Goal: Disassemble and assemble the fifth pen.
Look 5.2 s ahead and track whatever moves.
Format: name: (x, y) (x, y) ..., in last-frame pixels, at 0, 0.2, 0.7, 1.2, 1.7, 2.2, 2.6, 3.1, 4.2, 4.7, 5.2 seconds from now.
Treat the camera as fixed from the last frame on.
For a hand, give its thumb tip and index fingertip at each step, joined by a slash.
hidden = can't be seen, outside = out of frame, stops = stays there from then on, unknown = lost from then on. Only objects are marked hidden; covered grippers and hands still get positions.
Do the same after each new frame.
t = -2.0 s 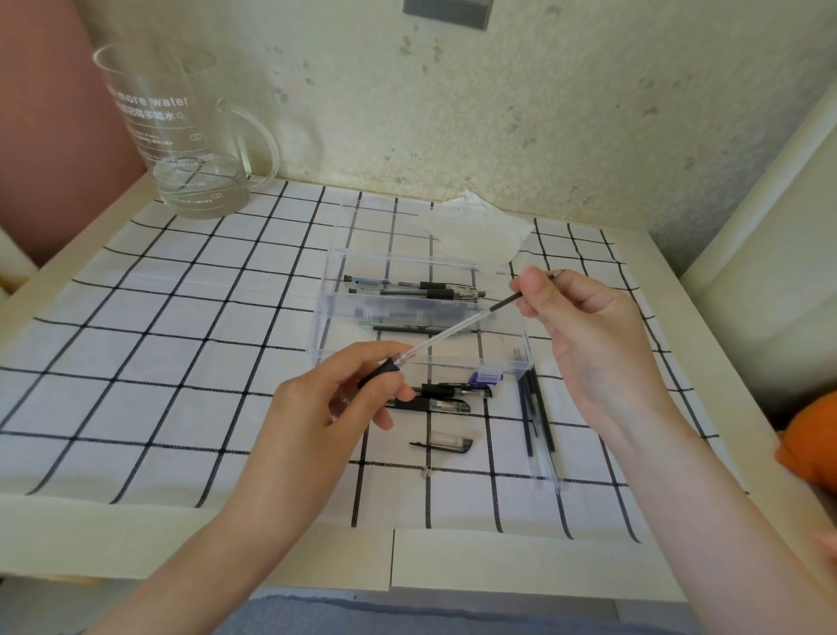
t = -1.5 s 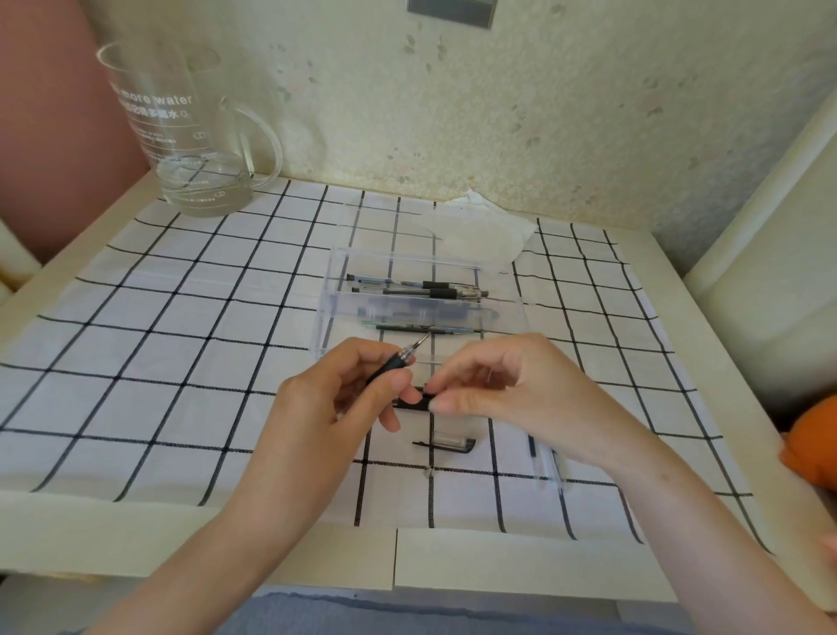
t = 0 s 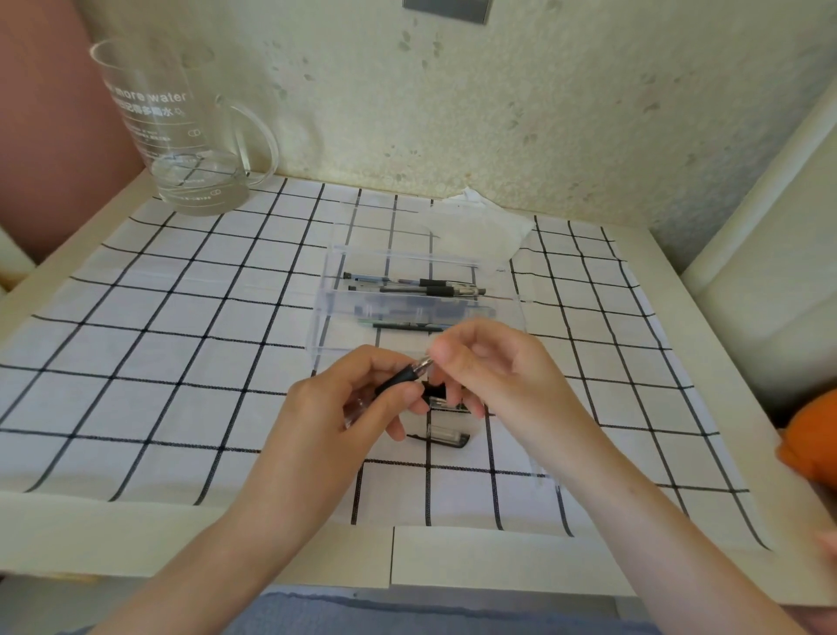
clear gel pen with black grip: (392, 381) (387, 380) (390, 380) (388, 378) (382, 380) (400, 393) (404, 390) (403, 384) (399, 358) (393, 354) (403, 375)
small metal pen tip cone: (424, 367) (416, 364) (419, 366) (415, 363) (415, 359) (428, 383) (427, 376) (426, 368) (427, 333) (422, 330) (441, 357)
clear pen cap with black clip: (443, 437) (443, 437) (443, 437) (443, 437) (443, 437) (443, 437) (443, 437) (443, 437) (443, 437) (456, 394) (468, 351)
left hand: (420, 391)/(430, 378) (419, 387)/(430, 374) (419, 388)/(429, 377) (418, 384)/(429, 371) (411, 390)/(423, 374) (431, 400)/(440, 390) (428, 397)/(440, 389) (429, 391)/(439, 387) (395, 370)/(419, 373) (394, 366)/(409, 360) (408, 389)/(421, 376)
right hand: (426, 348)/(419, 353) (417, 361)/(413, 353) (414, 350)/(422, 352) (414, 367)/(406, 355) (439, 381)/(419, 350) (438, 385)/(433, 385) (415, 378)/(427, 372) (432, 381)/(414, 353) (439, 372)/(440, 375) (433, 408)/(430, 406) (487, 334)/(475, 334)

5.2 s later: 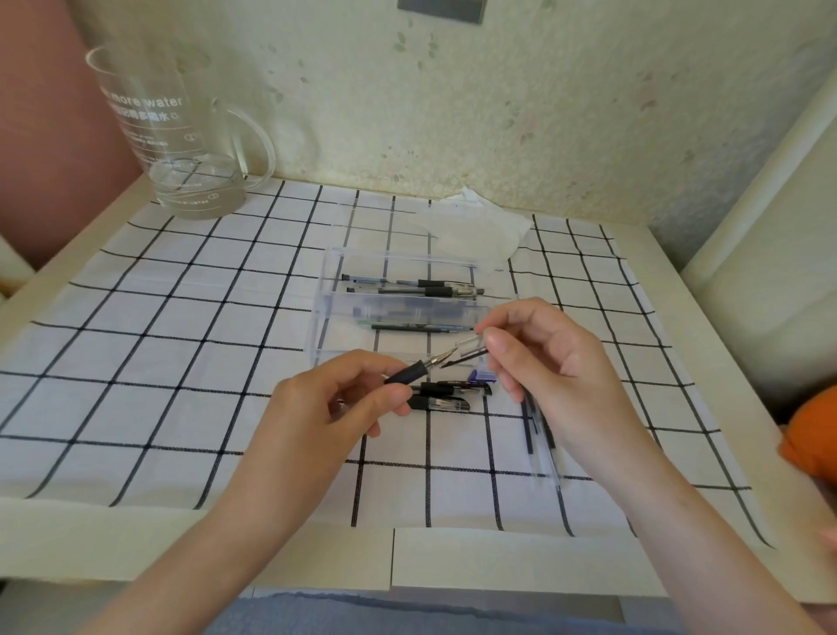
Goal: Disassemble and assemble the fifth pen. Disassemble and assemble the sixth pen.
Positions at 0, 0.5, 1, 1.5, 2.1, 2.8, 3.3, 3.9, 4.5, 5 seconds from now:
clear gel pen with black grip: (400, 377) (404, 398) (424, 332) (420, 273) (403, 286) (410, 289) stops
clear pen cap with black clip: (466, 352) (442, 387) (491, 301) (473, 267) (469, 276) (463, 290) stops
clear gel pen with black grip: (416, 403) (416, 403) (416, 403) (416, 403) (396, 412) (375, 380) (358, 369) (378, 364) (396, 369) (397, 358)
clear pen cap with black clip: (450, 405) (450, 405) (450, 405) (450, 405) (441, 410) (428, 361) (453, 356) (422, 435) stops
small metal pen tip cone: hidden hidden hidden hidden hidden hidden (397, 357) (411, 339) (421, 362) (424, 344)
left hand: (406, 390)/(419, 378) (408, 406)/(430, 396) (390, 376)/(400, 352) (390, 430)/(406, 401) (398, 433)/(412, 401) (423, 376)/(422, 390) (395, 376)/(413, 358) (408, 376)/(408, 357) (417, 382)/(421, 372) (405, 366)/(421, 375)
right hand: (484, 335)/(473, 334) (447, 375)/(436, 373) (510, 287)/(490, 281) (491, 271)/(466, 253) (467, 285)/(436, 274) (412, 376)/(404, 364) (449, 353)/(442, 348) (402, 389)/(396, 374) (426, 357)/(422, 360) (419, 346)/(408, 332)

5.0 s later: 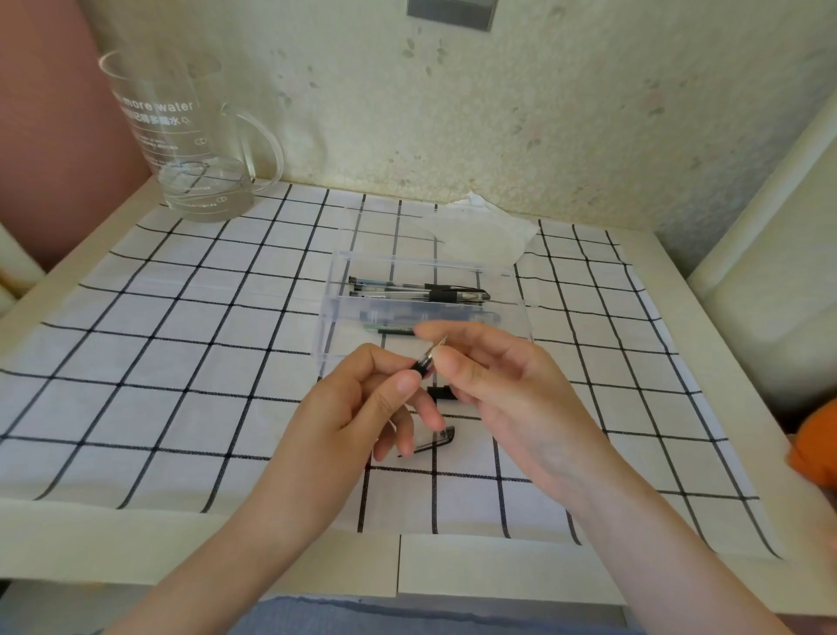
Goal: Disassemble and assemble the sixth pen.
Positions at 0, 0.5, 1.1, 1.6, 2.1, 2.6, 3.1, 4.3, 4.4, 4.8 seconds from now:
small metal pen tip cone: (433, 351) (430, 361) (433, 356) (434, 360) (434, 358) (436, 360) (436, 358) (433, 475) stops
black ink refill: hidden hidden hidden hidden hidden hidden hidden (439, 356) (443, 365) (497, 324)
right hand: (428, 352)/(417, 338) (427, 356)/(426, 352) (430, 358)/(419, 344) (433, 361)/(419, 352) (435, 361)/(422, 349) (437, 365)/(420, 354) (429, 362)/(419, 335) (466, 379)/(459, 364) (458, 376)/(440, 364) (550, 274)/(541, 281)

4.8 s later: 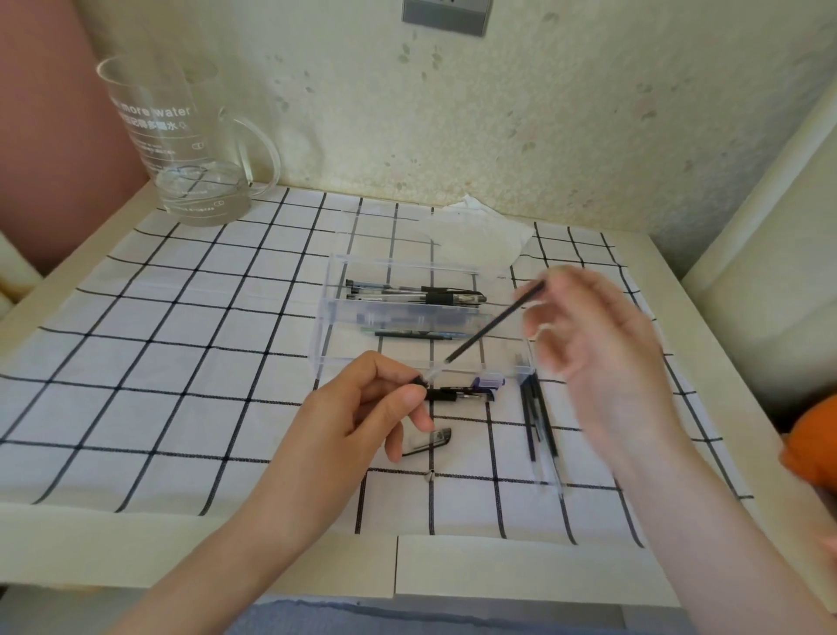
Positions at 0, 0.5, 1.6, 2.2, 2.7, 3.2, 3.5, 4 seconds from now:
clear gel pen with black grip: (416, 382) (418, 386) (407, 382) (411, 383) (409, 381) (406, 380) (399, 376) (398, 374)
black ink refill: (490, 326) (548, 400) (603, 391) stops
teal pen refill: (411, 334) (411, 334) (411, 334) (397, 343) (406, 343) (417, 343) (424, 343) (445, 289)
left hand: (420, 385)/(425, 391) (419, 387)/(424, 394) (407, 385)/(414, 387) (415, 389)/(420, 386) (410, 387)/(418, 388) (408, 384)/(415, 387) (402, 382)/(410, 383) (398, 379)/(406, 382)
right hand: (543, 276)/(534, 283) (544, 343)/(537, 355) (491, 294)/(482, 292) (440, 324)/(436, 338) (415, 342)/(448, 378) (405, 354)/(419, 377) (419, 343)/(422, 341) (463, 312)/(413, 316)

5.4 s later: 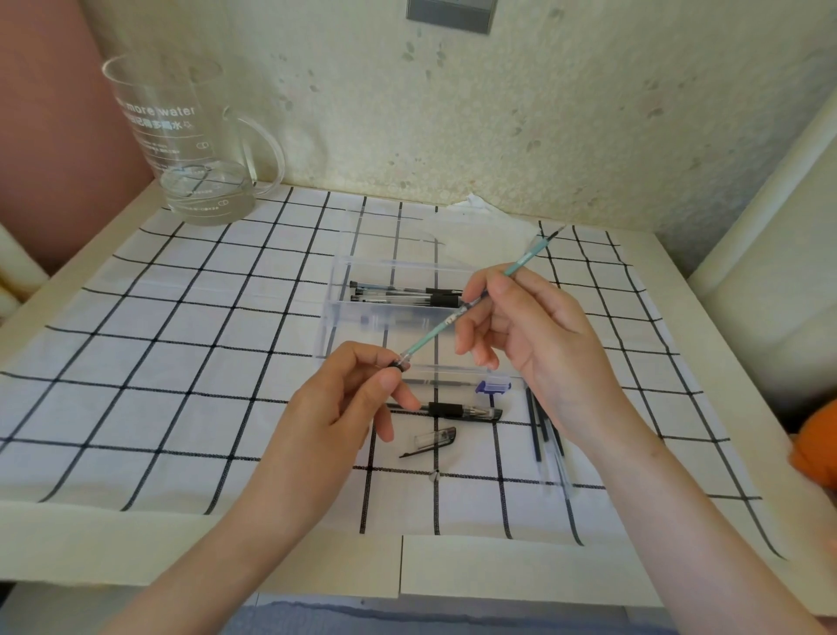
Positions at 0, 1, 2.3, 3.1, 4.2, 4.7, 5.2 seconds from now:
small metal pen tip cone: (434, 477) (434, 477) (419, 357) (419, 364) (420, 363) (417, 367) (411, 350)
teal pen refill: (476, 300) (403, 345) hidden hidden hidden hidden hidden
left hand: (393, 369)/(408, 369) (392, 363)/(404, 358) (407, 380)/(416, 369) (411, 379)/(419, 370) (413, 379)/(420, 371) (412, 378)/(424, 374) (416, 387)/(416, 378)
right hand: (490, 278)/(463, 302) (425, 483)/(411, 457) (427, 341)/(409, 337) (416, 359)/(418, 356) (416, 366)/(409, 358) (415, 359)/(409, 362) (412, 348)/(424, 363)

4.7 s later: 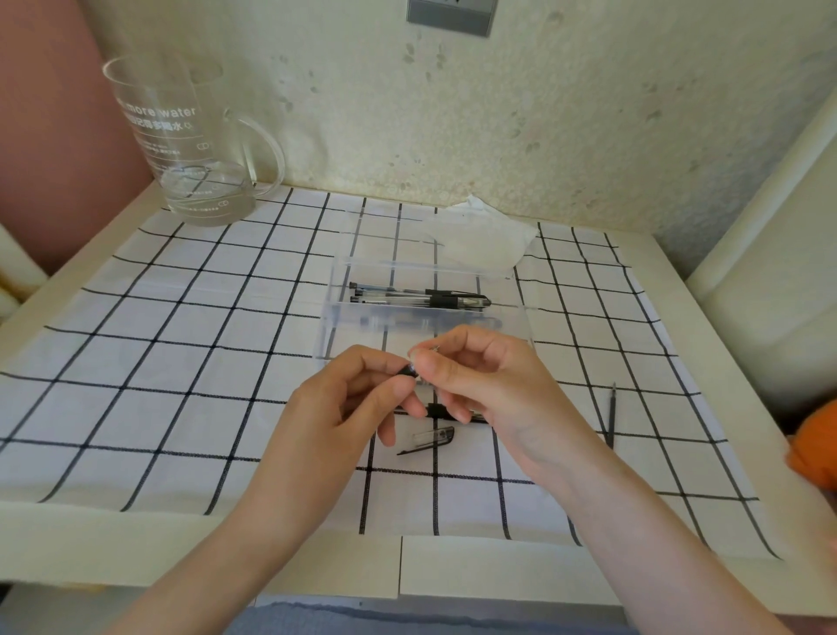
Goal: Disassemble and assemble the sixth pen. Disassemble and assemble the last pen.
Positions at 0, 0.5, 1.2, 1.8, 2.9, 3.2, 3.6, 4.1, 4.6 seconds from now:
clear gel pen with black grip: (404, 373) (400, 377) (379, 352) (391, 374) (448, 279) (423, 295) (409, 300) stops
clear pen cap with black clip: (429, 440) (429, 440) (440, 392) (451, 345) (518, 275) (472, 291) (472, 300) stops
small metal pen tip cone: (417, 368) (412, 352) (405, 331) (427, 356) hidden hidden hidden hidden hidden
capped clear gel pen with black grip: (437, 411) (437, 411) (437, 411) (437, 411) (437, 411) (437, 411) (427, 421) (420, 384) (382, 411)
left hand: (412, 379)/(424, 375) (416, 388)/(416, 379) (387, 361)/(399, 344) (407, 389)/(412, 373) (413, 431)/(422, 402) (402, 435)/(419, 403) (399, 448)/(417, 415) (414, 395)/(421, 379) (432, 400)/(441, 428)
right hand: (415, 360)/(409, 363) (412, 349)/(424, 364) (418, 419)/(419, 407) (461, 335)/(440, 332) (527, 274)/(512, 260) (487, 292)/(462, 279) (484, 290)/(456, 282) (435, 381)/(424, 367) (407, 419)/(424, 395)

